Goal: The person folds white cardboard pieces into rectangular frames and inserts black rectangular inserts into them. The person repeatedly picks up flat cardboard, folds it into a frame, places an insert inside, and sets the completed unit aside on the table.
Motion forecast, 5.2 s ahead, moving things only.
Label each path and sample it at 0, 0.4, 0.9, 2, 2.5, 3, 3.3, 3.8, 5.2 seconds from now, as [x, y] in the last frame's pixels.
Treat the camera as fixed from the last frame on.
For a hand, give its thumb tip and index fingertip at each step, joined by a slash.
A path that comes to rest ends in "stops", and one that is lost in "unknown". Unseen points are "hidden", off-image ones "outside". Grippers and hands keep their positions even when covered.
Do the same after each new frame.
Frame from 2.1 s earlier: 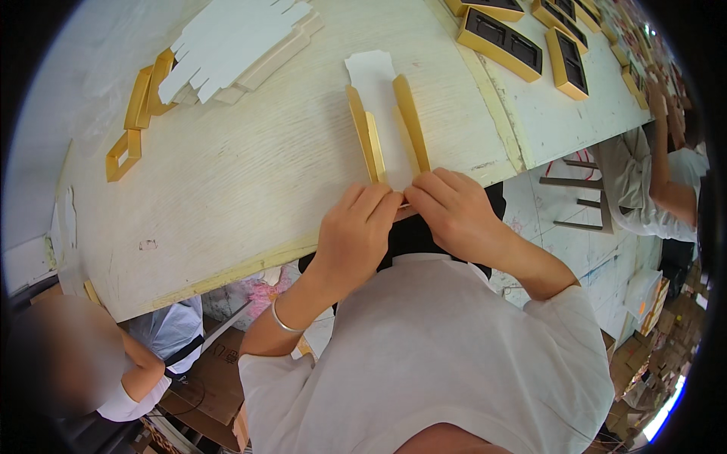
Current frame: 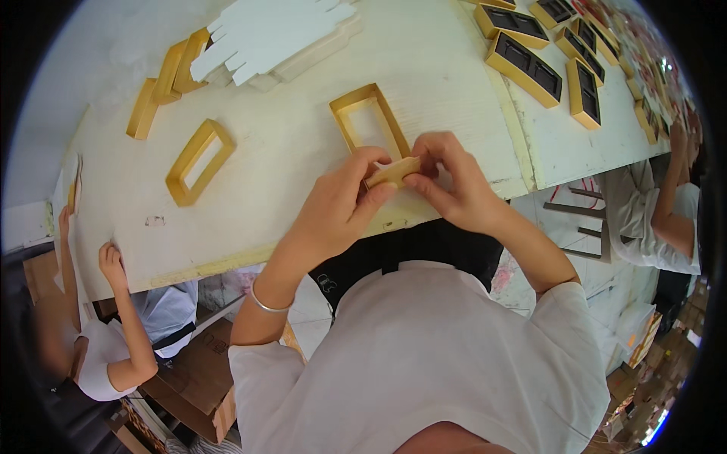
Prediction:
gold and white cardboard box: [373, 134] [370, 137] [376, 137] [417, 140] [426, 144] [445, 155] [441, 168] [413, 171] [550, 61]
black plastic insert: hidden hidden hidden outside [477, 126] [450, 149] [446, 161] [417, 164] [555, 57]
left hand: [384, 189]/[383, 163] [370, 199]/[375, 170] [380, 193]/[388, 161] [396, 179]/[382, 111] [400, 179]/[399, 86] [406, 183]/[414, 122] [401, 189]/[419, 113] [376, 186]/[405, 122] [279, 71]/[272, 59]
right hand: [411, 188]/[405, 166] [392, 206]/[390, 194] [397, 197]/[390, 191] outside [518, 113]/[478, 103] [498, 159]/[480, 108] [491, 203]/[475, 162] [468, 218]/[448, 171] [333, 49]/[332, 42]

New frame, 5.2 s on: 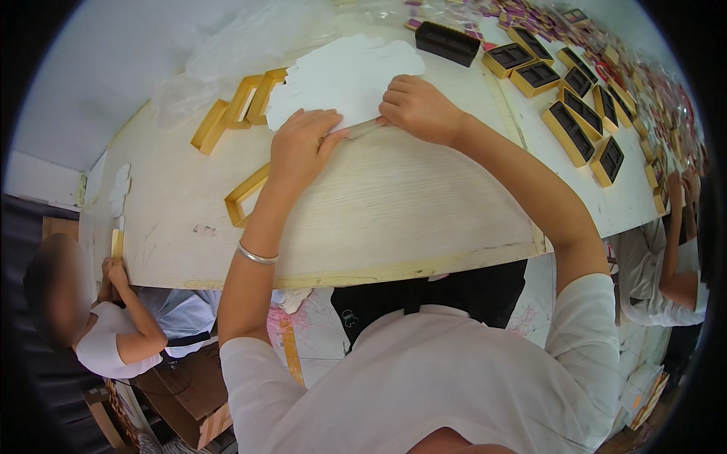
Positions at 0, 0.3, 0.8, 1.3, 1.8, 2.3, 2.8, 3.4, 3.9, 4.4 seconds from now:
gold and white cardboard box: [346, 85] [375, 77] [452, 205] [446, 210] [447, 226] [452, 221] [452, 233] [448, 207] [449, 213] [441, 212]
left hand: [341, 130]/[337, 118] [341, 131]/[344, 120] [420, 255]/[416, 239] [418, 244]/[411, 244] [403, 225]/[415, 209] [419, 206]/[435, 189] [418, 217]/[434, 203] [415, 222]/[441, 205] [437, 266]/[449, 245] [451, 266]/[449, 250]
right hand: [386, 117]/[386, 111] [416, 108]/[419, 97] [454, 261]/[458, 242] [450, 260]/[447, 250] [481, 269]/[476, 233] [460, 255]/[458, 232] [453, 282]/[457, 272] [454, 258]/[450, 249] [465, 261]/[470, 252] [469, 268]/[455, 253]

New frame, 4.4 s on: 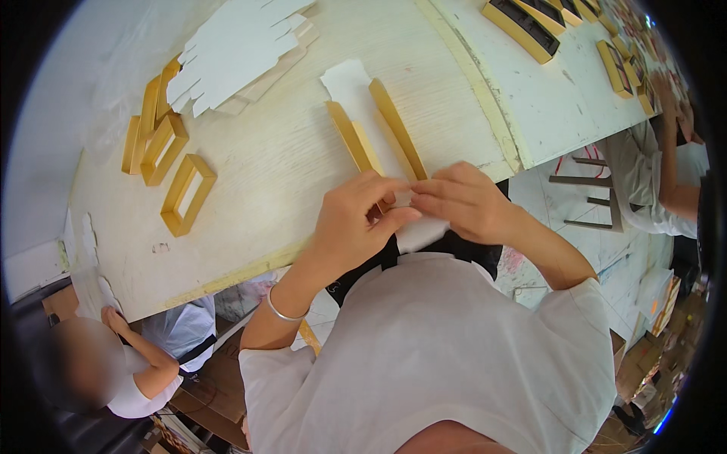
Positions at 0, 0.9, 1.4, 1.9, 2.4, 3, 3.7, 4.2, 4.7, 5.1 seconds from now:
gold and white cardboard box: [381, 148] [378, 132] [397, 133] [374, 133] [360, 135] [348, 143] [349, 132] [353, 132] [366, 139] [364, 150]
left hand: [409, 208]/[402, 190] [401, 193]/[390, 182] [388, 204]/[379, 193] [378, 184]/[377, 165] [372, 185]/[360, 181] [384, 195]/[378, 185] [371, 178]/[355, 157] [373, 186]/[366, 186] [355, 184]/[331, 137] [347, 189]/[328, 131]
right hand: [435, 204]/[409, 193] [422, 199]/[413, 182] [410, 204]/[396, 193] [432, 194]/[415, 139] [410, 179]/[409, 165] [424, 205]/[397, 186] [389, 183]/[380, 149] [395, 186]/[389, 178] outside outside

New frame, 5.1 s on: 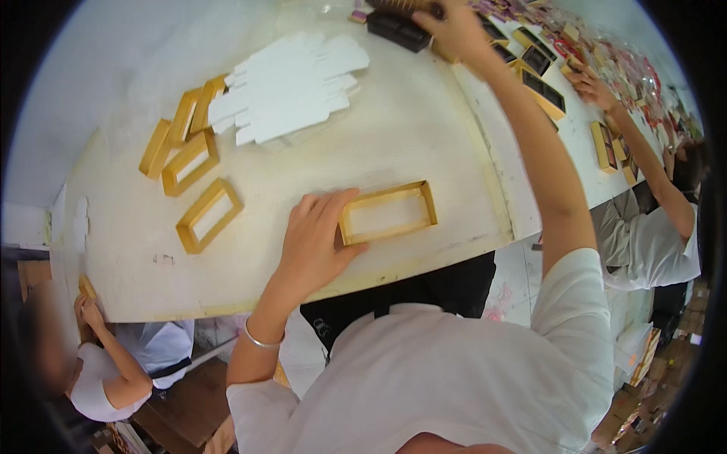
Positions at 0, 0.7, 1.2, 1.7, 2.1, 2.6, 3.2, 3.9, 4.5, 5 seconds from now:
gold and white cardboard box: [387, 213] [409, 214] [402, 214] [393, 221] [475, 171] [539, 141] stops
black plastic insert: [407, 7] [423, 204] [403, 210] [395, 216] [480, 166] [544, 136] stops
gold and white cardboard box: hidden hidden hidden hidden hidden [281, 84] [390, 197] [404, 233] [403, 242] [398, 235]
left hand: [361, 244]/[355, 191] [378, 243]/[376, 187] [371, 242]/[375, 187] [357, 244]/[373, 188] [386, 219]/[376, 148] [291, 131]/[285, 130] [388, 259]/[395, 250] [407, 291]/[401, 272] [378, 237]/[363, 232] [381, 214]/[382, 203]
right hand: [419, 16]/[429, 7] [442, 178]/[437, 178] [434, 212]/[419, 179] [437, 263]/[428, 224] [502, 196]/[504, 176] [451, 150]/[449, 126] [442, 256]/[437, 236] [437, 280]/[427, 269] [432, 289]/[421, 240] [405, 252]/[406, 236]

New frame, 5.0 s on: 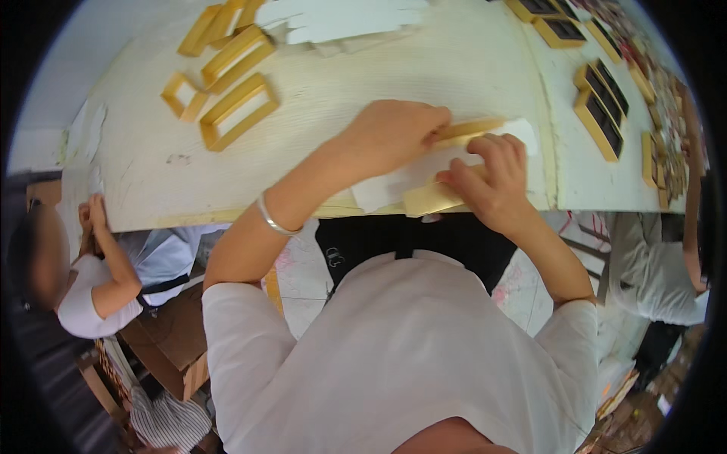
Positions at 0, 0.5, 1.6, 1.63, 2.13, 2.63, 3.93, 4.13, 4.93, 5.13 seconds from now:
gold and white cardboard box: [445, 168] [448, 188] [451, 158] [451, 159] [440, 147] [449, 127] [442, 121] [438, 121] [440, 134] [437, 133]
left hand: [431, 143]/[434, 131] [427, 162]/[433, 153] [411, 223]/[430, 195] [419, 218]/[433, 195] [442, 202]/[438, 193] [436, 179]/[437, 172] [434, 174]/[434, 166] [437, 179]/[436, 174] [433, 180]/[435, 163] [428, 194]/[424, 186]
right hand: [449, 187]/[457, 169] [449, 228]/[447, 220] [451, 220]/[467, 205] [452, 216]/[465, 201] [469, 220]/[456, 191] [456, 210]/[454, 182] [461, 175]/[458, 160] [466, 196]/[457, 157] [450, 197]/[452, 188] [450, 201]/[442, 186]

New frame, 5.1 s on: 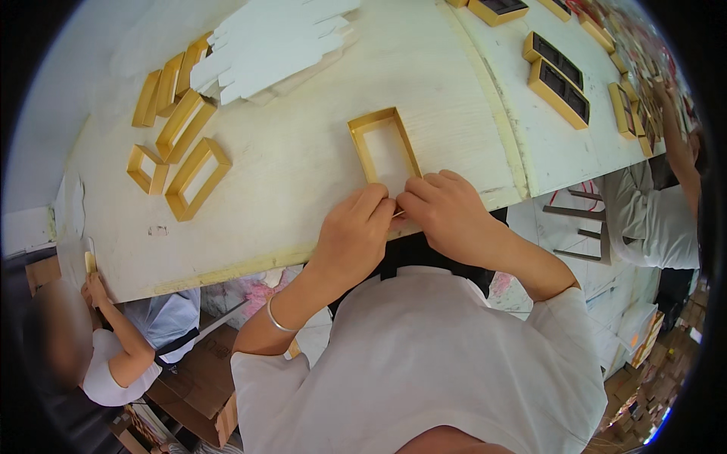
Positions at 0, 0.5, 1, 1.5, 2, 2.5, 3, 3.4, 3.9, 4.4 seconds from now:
gold and white cardboard box: [385, 155] [379, 152] [380, 153] [426, 160] [407, 162] [495, 113] [549, 89] stops
black plastic insert: hidden outside outside [428, 152] [410, 155] [500, 108] [555, 85] stops
white cardboard blank with gold back: hidden hidden hidden hidden hidden hidden [264, 35] [405, 126] [412, 170] [408, 148]
left hand: [392, 217]/[386, 210] [374, 207]/[363, 160] [353, 190]/[348, 127] [390, 190]/[390, 121] [373, 189]/[386, 118] [418, 167]/[411, 89] [252, 90]/[255, 77] [392, 198]/[400, 184] [413, 242]/[410, 212] [410, 203]/[393, 175]
right hand: [417, 217]/[405, 205] outside outside [443, 125]/[461, 119] [467, 176]/[447, 154] [518, 133]/[516, 108] [417, 81]/[403, 49] [457, 190]/[453, 174] [449, 228]/[445, 206] [428, 202]/[422, 189]

